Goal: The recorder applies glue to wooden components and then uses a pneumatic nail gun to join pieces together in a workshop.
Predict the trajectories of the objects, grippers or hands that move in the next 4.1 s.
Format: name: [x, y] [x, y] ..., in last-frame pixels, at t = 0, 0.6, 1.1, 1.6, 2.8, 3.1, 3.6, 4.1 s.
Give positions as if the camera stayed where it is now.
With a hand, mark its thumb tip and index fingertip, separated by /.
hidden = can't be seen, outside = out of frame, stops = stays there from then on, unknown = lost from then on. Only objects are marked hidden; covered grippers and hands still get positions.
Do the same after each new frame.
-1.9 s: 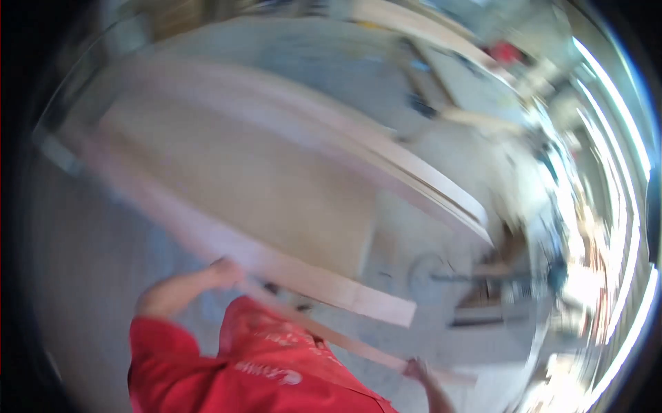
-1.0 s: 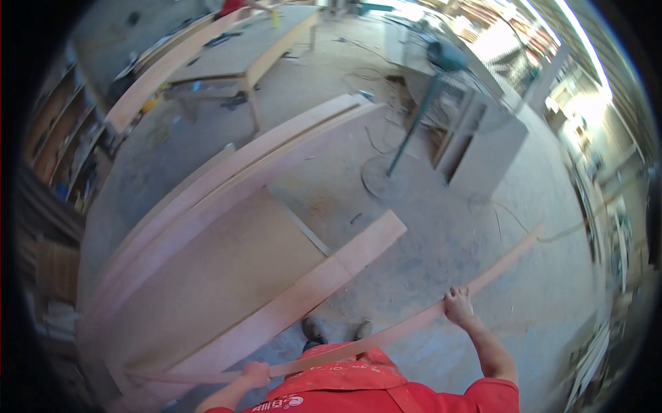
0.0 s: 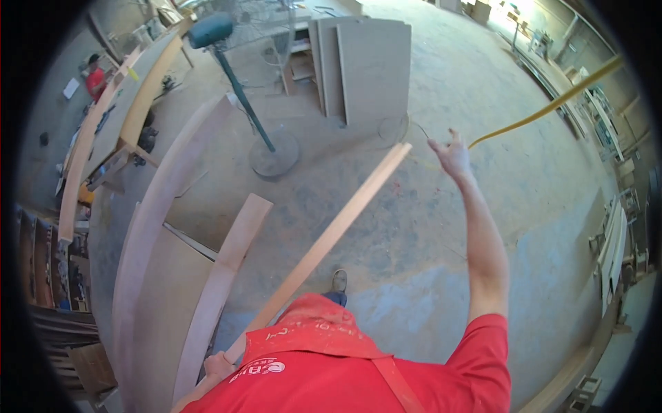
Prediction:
long wooden strip: [277, 305] [314, 255] [388, 170] [408, 147] [465, 132] [469, 132] [477, 130] [468, 116]
long wooden strip: [272, 301] [309, 252] [387, 169] [405, 146] [463, 131] [467, 131] [475, 129] [467, 116]
yellow air hose: [496, 132] [443, 140] [438, 63] outside [471, 162] [495, 182] [500, 192] [486, 172]
left hand: [232, 360]/[225, 361] [287, 293]/[279, 297] [382, 207]/[369, 216] [411, 182]/[407, 177] [471, 136]/[466, 141] [475, 133]/[467, 138] [482, 134]/[471, 138] [482, 158]/[481, 156]
right hand: [431, 140]/[452, 129] [439, 132]/[442, 107] [421, 54]/[415, 59] outside [463, 123]/[463, 128] [463, 117]/[463, 124] [481, 125]/[474, 120] [477, 105]/[472, 102]

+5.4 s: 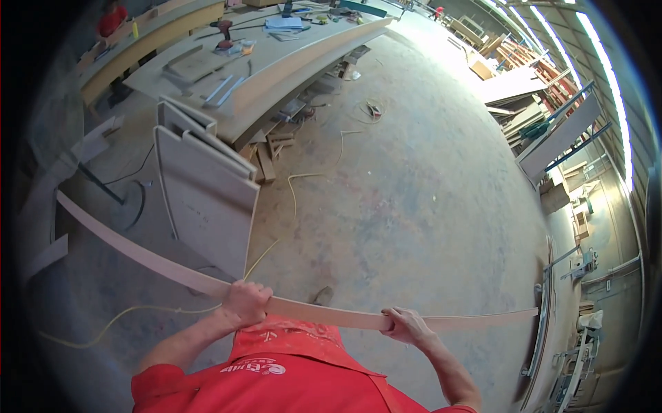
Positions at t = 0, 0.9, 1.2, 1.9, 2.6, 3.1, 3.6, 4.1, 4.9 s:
long wooden strip: [310, 313] [362, 140] [357, 93] [332, 34] [317, 38] [323, 39] [342, 19] [340, 38] [321, 44]
long wooden strip: [310, 310] [360, 141] [357, 93] [331, 34] [313, 40] [316, 45] [339, 20] [334, 25] [334, 25]
left hand: [262, 304]/[261, 300] [329, 132]/[331, 126] [329, 87]/[333, 81] [307, 44]/[305, 37] [304, 46]/[298, 43] [309, 46]/[304, 43] [330, 24]/[326, 18] [350, 24]/[343, 20] [330, 34]/[326, 30]
right hand: [388, 325]/[386, 313] [423, 143]/[421, 140] [413, 94]/[411, 90] [362, 28]/[357, 22] [334, 37]/[330, 33] [335, 38]/[332, 34] [358, 19]/[354, 13] [375, 21]/[373, 21] [370, 28]/[365, 24]

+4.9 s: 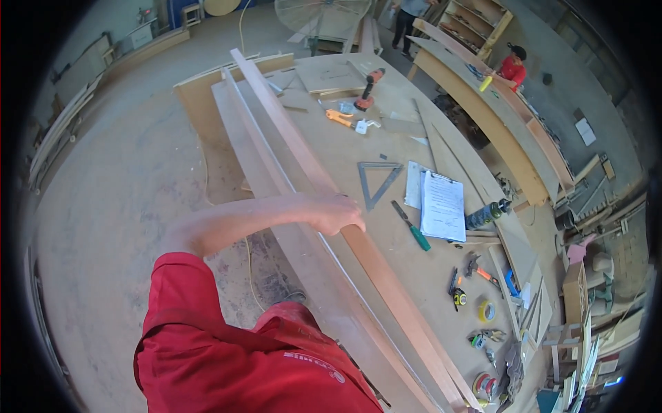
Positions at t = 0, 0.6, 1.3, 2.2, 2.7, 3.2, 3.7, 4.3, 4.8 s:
long wooden strip: [362, 253] [357, 261] [355, 265] [355, 283] [406, 347] [409, 346] [404, 343] [405, 345] [400, 338]
left hand: [335, 225]/[359, 230] [329, 240]/[355, 244] [332, 247]/[356, 251] [330, 248]/[350, 251] [319, 240]/[343, 238] [316, 240]/[342, 239] stops
right hand: outside/[468, 407] outside/[463, 407] outside/[464, 406] outside [440, 411]/[449, 404] [444, 408]/[451, 402] [442, 408]/[448, 403] [447, 400]/[450, 403] [449, 397]/[429, 397]

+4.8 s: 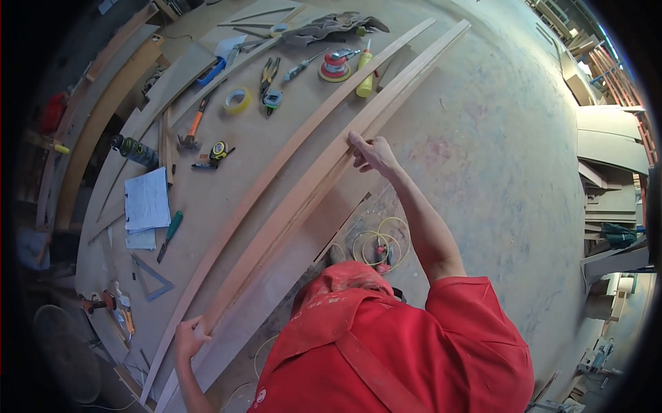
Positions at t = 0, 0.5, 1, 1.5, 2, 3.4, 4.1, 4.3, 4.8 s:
long wooden strip: [269, 235] [260, 244] [279, 216] [239, 185] hidden hidden [287, 171] [298, 181] [304, 184]
yellow air hose: [367, 235] [367, 235] [367, 235] [367, 235] [367, 235] [369, 284] [450, 236] [460, 127] [412, 126]
red pneumatic nail gun: [382, 256] [382, 256] [382, 256] [382, 256] [382, 256] [398, 269] [484, 192] [470, 101] [434, 54]
left hand: [211, 343]/[204, 317] [248, 285]/[240, 247] [282, 223]/[285, 203] [243, 220]/[231, 194] [160, 219]/[146, 200] [160, 238]/[137, 229] [266, 244]/[248, 219] [270, 255]/[252, 228] [263, 258]/[251, 231]
right hand: [351, 131]/[356, 154] [354, 131]/[354, 146] [359, 151]/[359, 156] [408, 274]/[410, 282] [396, 252]/[395, 253] [395, 274]/[394, 271] [467, 206]/[468, 208] [446, 122]/[447, 116] [412, 69]/[415, 68]

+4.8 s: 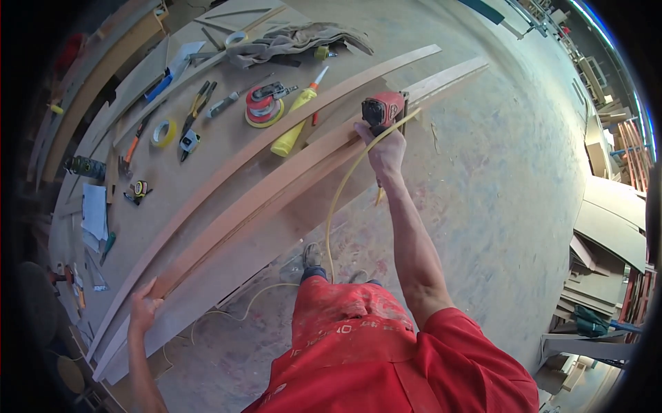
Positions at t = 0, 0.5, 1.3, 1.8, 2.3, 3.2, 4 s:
long wooden strip: [212, 237] [229, 210] [306, 145] [380, 108] [399, 99] [427, 84] [437, 77]
yellow air hose: [333, 206] [336, 190] [480, 139] [484, 107] [487, 102] [492, 96] [497, 93]
red pneumatic nail gun: [385, 116] [386, 119] [504, 103] [496, 55] [495, 56] [499, 60] [501, 59]
left hand: [160, 304]/[155, 277] [280, 193]/[280, 153] [290, 183]/[292, 148] [283, 195]/[289, 160] [310, 174]/[305, 136] [448, 87]/[444, 75] [446, 88]/[440, 71]
right hand: [360, 126]/[370, 122] [354, 128]/[363, 124] [479, 108]/[477, 113] [482, 64]/[483, 69] stops

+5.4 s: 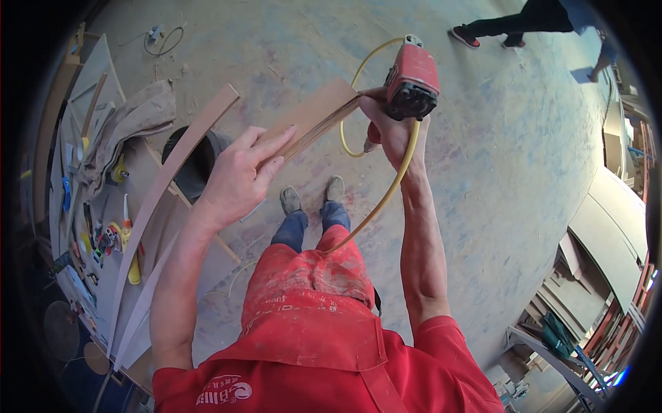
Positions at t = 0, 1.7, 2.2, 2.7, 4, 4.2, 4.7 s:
long wooden strip: [171, 253] [194, 228] [194, 228] [187, 236] [188, 235] [187, 235] [190, 228]
yellow air hose: [393, 189] [391, 193] [406, 210] [378, 204] [382, 217] [374, 241] [413, 246]
red pneumatic nail gun: [411, 85] [415, 89] [411, 120] [444, 259] [422, 98] [430, 114] [424, 92]
left hand: [277, 159]/[292, 130] [303, 144]/[321, 115] [303, 141]/[321, 112] [303, 145]/[320, 122] [303, 140]/[320, 116] stops
right hand: [365, 101]/[365, 99] [364, 102]/[364, 97] [391, 128]/[394, 139] [447, 264]/[444, 261] [403, 114]/[410, 127] [419, 119]/[420, 125] [417, 112]/[423, 117]

